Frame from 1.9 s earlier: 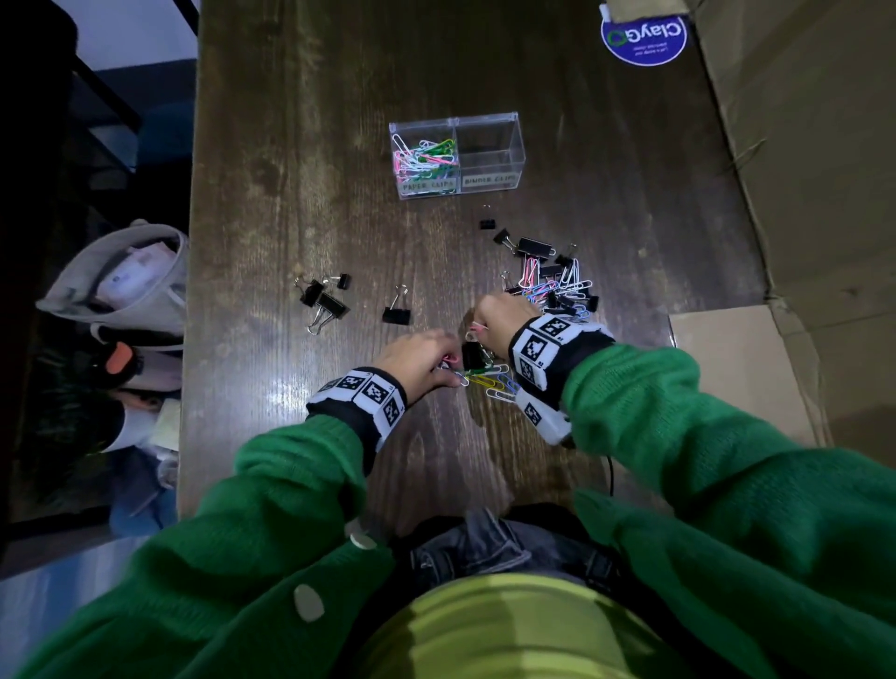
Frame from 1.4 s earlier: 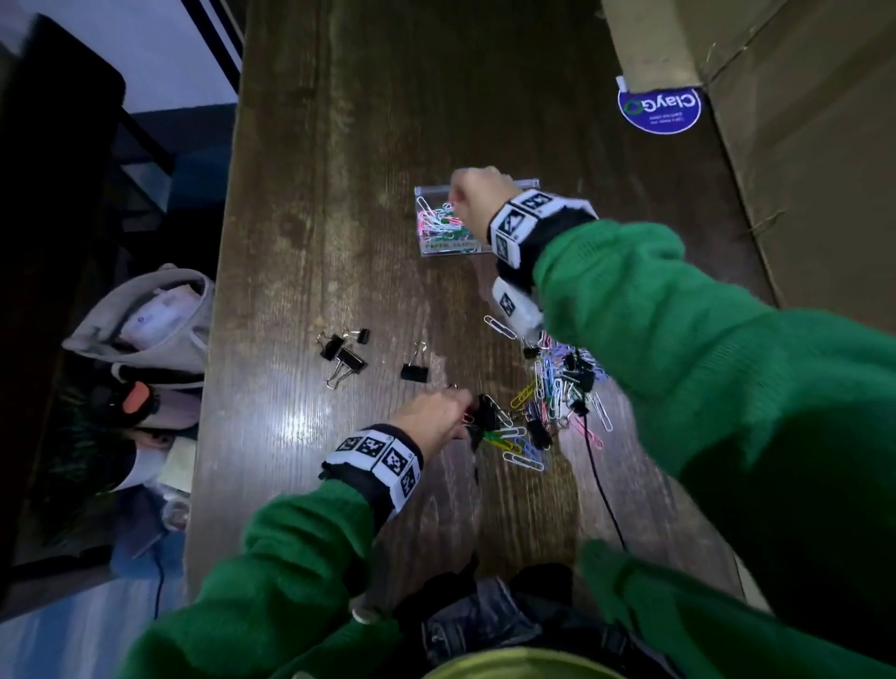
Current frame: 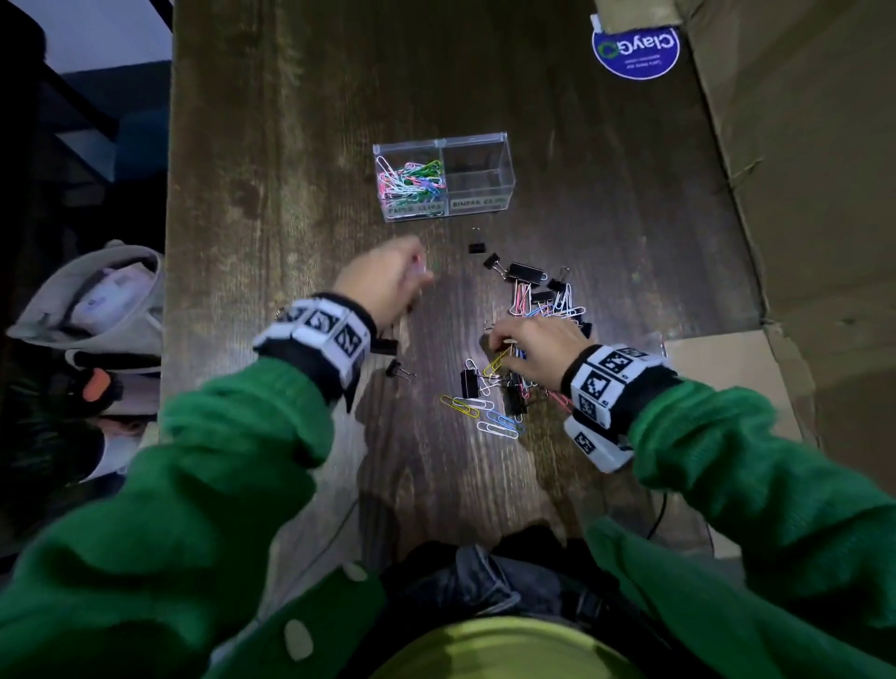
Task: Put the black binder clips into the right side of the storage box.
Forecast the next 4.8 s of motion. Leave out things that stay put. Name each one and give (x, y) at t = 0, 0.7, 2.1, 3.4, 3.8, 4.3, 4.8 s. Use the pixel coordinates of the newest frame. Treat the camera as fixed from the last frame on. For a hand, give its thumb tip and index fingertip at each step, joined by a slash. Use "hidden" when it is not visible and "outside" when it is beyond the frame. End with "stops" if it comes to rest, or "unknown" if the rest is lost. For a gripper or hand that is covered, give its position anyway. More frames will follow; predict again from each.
bunch of yellow paper clips: (497, 360) (534, 308) (501, 388) hidden hidden hidden hidden
left hand: (430, 270)/(420, 271) (454, 220)/(453, 201) (458, 378)/(442, 371) (440, 302)/(439, 299) (417, 184)/(415, 168) (508, 409)/(506, 391) (497, 426)/(487, 415)
right hand: (499, 357)/(494, 347) (534, 313)/(528, 306) (488, 393)/(494, 384) (427, 158)/(412, 143) (512, 263)/(492, 251) (535, 392)/(534, 396) (534, 417)/(529, 417)

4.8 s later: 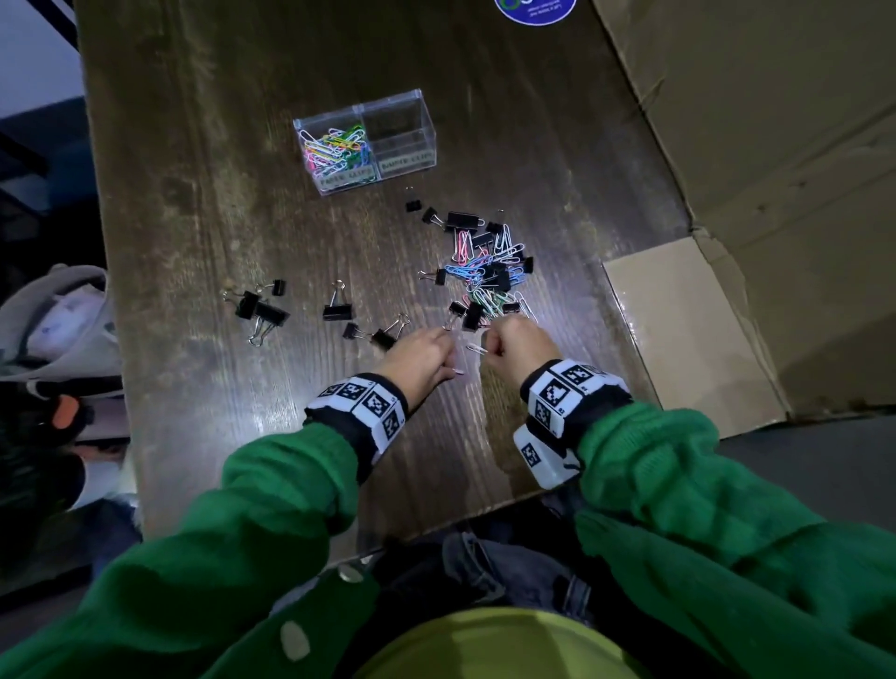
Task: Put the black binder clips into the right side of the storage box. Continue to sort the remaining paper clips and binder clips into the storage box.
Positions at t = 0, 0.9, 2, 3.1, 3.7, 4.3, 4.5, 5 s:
black binder clip: (473, 316) (431, 328) hidden hidden hidden hidden (410, 339) (410, 339)
bunch of pink and white paper clips: (477, 347) (513, 331) (523, 301) (510, 303) (474, 313) (418, 192) (368, 117) hidden
bunch of pink, green and white paper clips: hidden hidden (454, 309) (447, 298) (443, 342) (427, 303) (361, 247) hidden
left hand: (459, 368)/(448, 361) (432, 322)/(437, 312) (434, 295)/(448, 296) (444, 296)/(444, 299) (442, 351)/(447, 331) (430, 307)/(432, 304) (368, 250)/(371, 247) (336, 138)/(321, 125)
right hand: (492, 353)/(487, 354) (520, 335)/(525, 335) (518, 303)/(524, 309) (496, 306)/(515, 319) (476, 315)/(472, 305) (415, 200)/(421, 204) (362, 132)/(363, 133) (403, 117)/(378, 99)

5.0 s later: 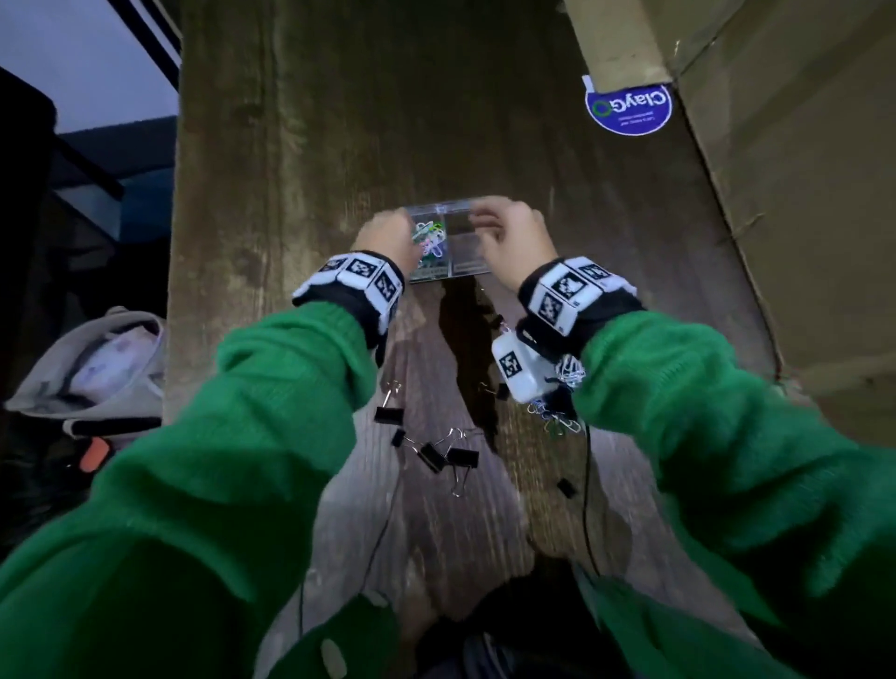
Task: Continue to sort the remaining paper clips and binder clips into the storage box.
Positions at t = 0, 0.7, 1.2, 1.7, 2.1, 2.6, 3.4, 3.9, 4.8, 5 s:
bunch of blue and pink paper clips: hidden (531, 403) (514, 396) (520, 383) (500, 382) (525, 365) (531, 398) (521, 377) (512, 414) (494, 391)
bunch of blue paper clips: hidden hidden hidden (556, 436) (578, 456) (563, 405) (593, 391) (605, 427) (535, 300) (455, 227)
left hand: (418, 240)/(404, 222) (533, 410)/(534, 386) (509, 396)/(510, 380) (530, 390)/(523, 374) (510, 401)/(503, 401) (541, 375)/(528, 381) (527, 402)/(517, 387) (530, 390)/(521, 387) (505, 427)/(503, 403) (499, 435)/(500, 410)
right hand: (493, 235)/(469, 211) (554, 425)/(558, 392) (566, 443)/(575, 438) (560, 440)/(564, 437) (595, 456)/(580, 446) (564, 411)/(571, 411) (592, 397)/(592, 393) (592, 434)/(621, 422) (529, 313)/(540, 311) (450, 239)/(464, 242)

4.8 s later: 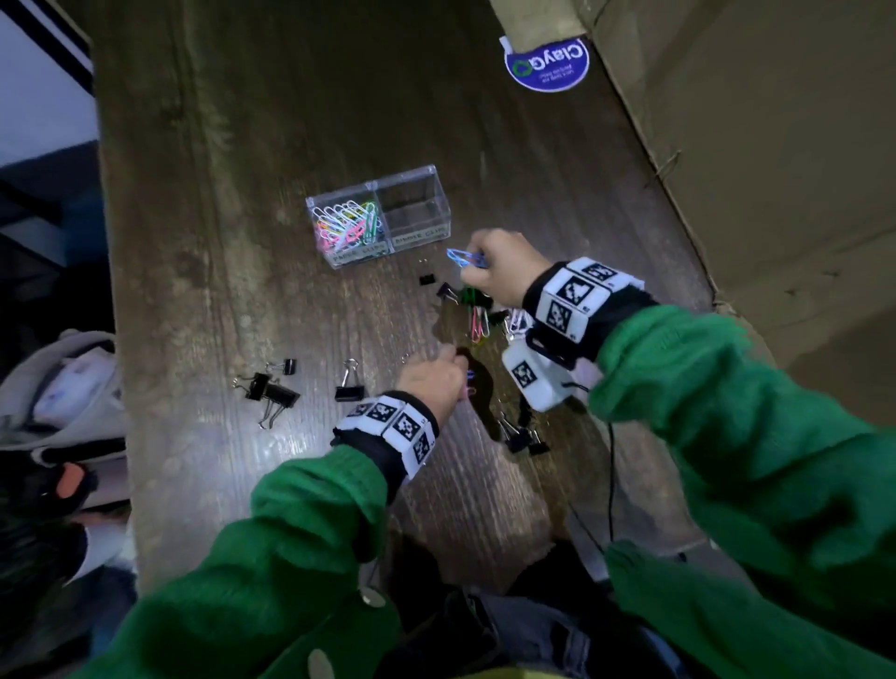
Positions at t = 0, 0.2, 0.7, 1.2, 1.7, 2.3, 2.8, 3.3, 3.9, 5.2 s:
large black binder clip: (477, 296) (477, 296) (477, 296) (477, 296) (479, 293) (433, 285) (422, 296) (412, 307) stops
bunch of blue and pink paper clips: (468, 375) (445, 355) (381, 295) hidden hidden hidden hidden hidden hidden hidden
bunch of blue paper clips: (466, 259) (378, 197) hidden hidden hidden hidden hidden hidden hidden hidden
bunch of white paper clips: hidden hidden hidden hidden hidden (462, 281) (467, 291) (476, 329) (485, 301) (488, 297)
bunch of pink, white and yellow paper clips: hidden hidden hidden (477, 323) (477, 323) (477, 323) (468, 325) (567, 304) (519, 330) (583, 295)
left hand: (462, 388)/(458, 366) (456, 396)/(456, 373) (398, 308)/(394, 310) (362, 217)/(360, 196) (486, 297)/(486, 277) (437, 294)/(434, 284) (465, 281)/(461, 276) (497, 339)/(479, 316) (481, 307)/(490, 297) (485, 305)/(479, 309)
right hand: (462, 272)/(472, 269) (376, 211)/(389, 211) (382, 175)/(349, 164) (544, 299)/(524, 291) (501, 316)/(501, 295) (499, 274)/(503, 274) (479, 315)/(480, 310) (562, 305)/(559, 294) (524, 328)/(511, 314) (570, 300)/(570, 292)

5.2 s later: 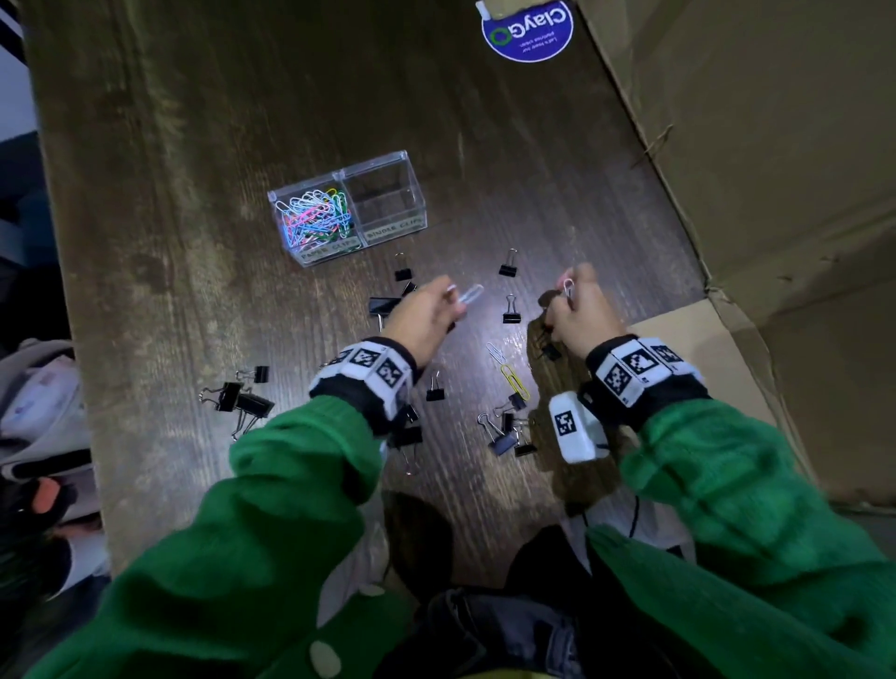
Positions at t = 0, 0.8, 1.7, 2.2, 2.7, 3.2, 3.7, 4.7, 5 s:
black binder clip: (228, 396) (228, 396) (228, 396) (228, 396) (228, 396) (220, 395) (211, 394) (204, 415) (226, 404)
black binder clip: (255, 405) (255, 405) (255, 405) (255, 405) (255, 405) hidden hidden (265, 417) (316, 373)
small black binder clip: (403, 273) (403, 273) (403, 273) (403, 273) (403, 273) (405, 274) (374, 177) hidden hidden
large black binder clip: (384, 305) (384, 305) (384, 305) (384, 305) (380, 342) hidden hidden hidden hidden
bunch of white paper clips: (468, 294) (386, 286) hidden hidden hidden hidden hidden hidden hidden
bunch of pink, white and yellow paper clips: (568, 287) (518, 381) (336, 187) hidden hidden hidden hidden hidden hidden
left hand: (465, 302)/(458, 307) (379, 292)/(393, 292) (271, 279)/(284, 248) (345, 389)/(324, 347) (324, 362)/(327, 351) (269, 377)/(248, 357) (302, 369)/(279, 369) (221, 417)/(189, 413) (252, 403)/(212, 405)
right hand: (555, 293)/(555, 284) (528, 368)/(522, 379) (330, 197)/(330, 196) (347, 182)/(310, 170) (410, 355)/(360, 340) (407, 271)/(414, 262) (360, 186)/(366, 176) (272, 415)/(238, 405) (322, 393)/(313, 382)

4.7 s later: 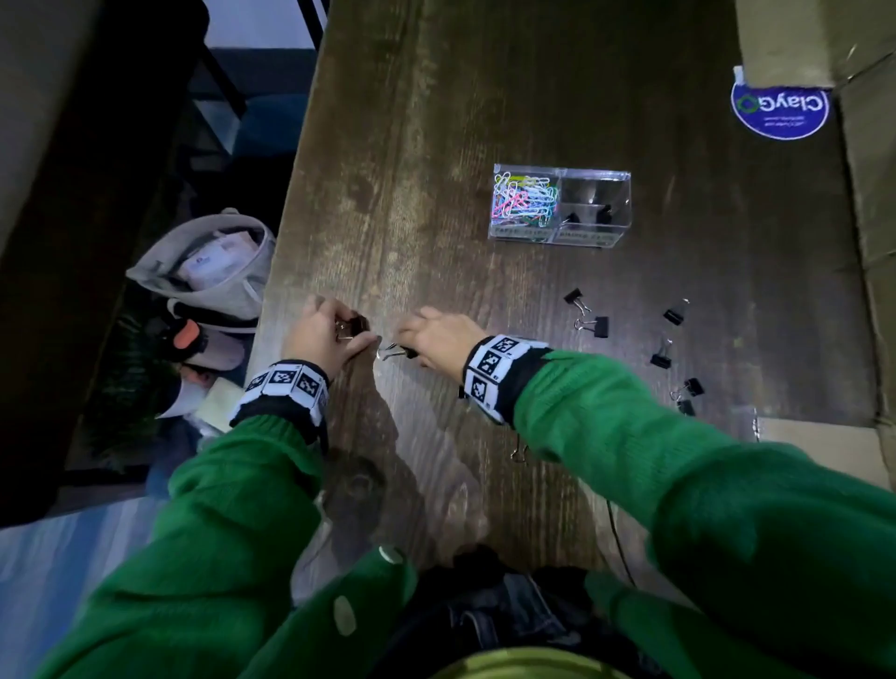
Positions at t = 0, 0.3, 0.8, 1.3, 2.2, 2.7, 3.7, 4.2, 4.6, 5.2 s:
black binder clip: (356, 326) (379, 325) (408, 315) (573, 187) hidden hidden hidden hidden hidden hidden
black binder clip: (406, 350) (474, 332) (517, 289) hidden hidden hidden hidden hidden hidden hidden
small black binder clip: (673, 316) (673, 316) (673, 316) (673, 316) (673, 316) (673, 316) (670, 312) (668, 310) (695, 330) (641, 336)
left hand: (374, 334)/(348, 319) (404, 333)/(371, 320) (432, 309)/(417, 312) (592, 184)/(572, 182) (572, 314)/(585, 300) (543, 326)/(541, 325) (600, 207)/(593, 181) (596, 374)/(616, 354) (582, 370)/(567, 351) (522, 421)/(503, 387)
right hand: (416, 351)/(390, 330) (473, 350)/(472, 338) (499, 298)/(520, 295) (628, 201)/(616, 186) (595, 345)/(595, 318) (569, 367)/(594, 395) (665, 221)/(649, 199) (681, 335)/(654, 303) (687, 333)/(700, 325) (628, 340)/(653, 364)

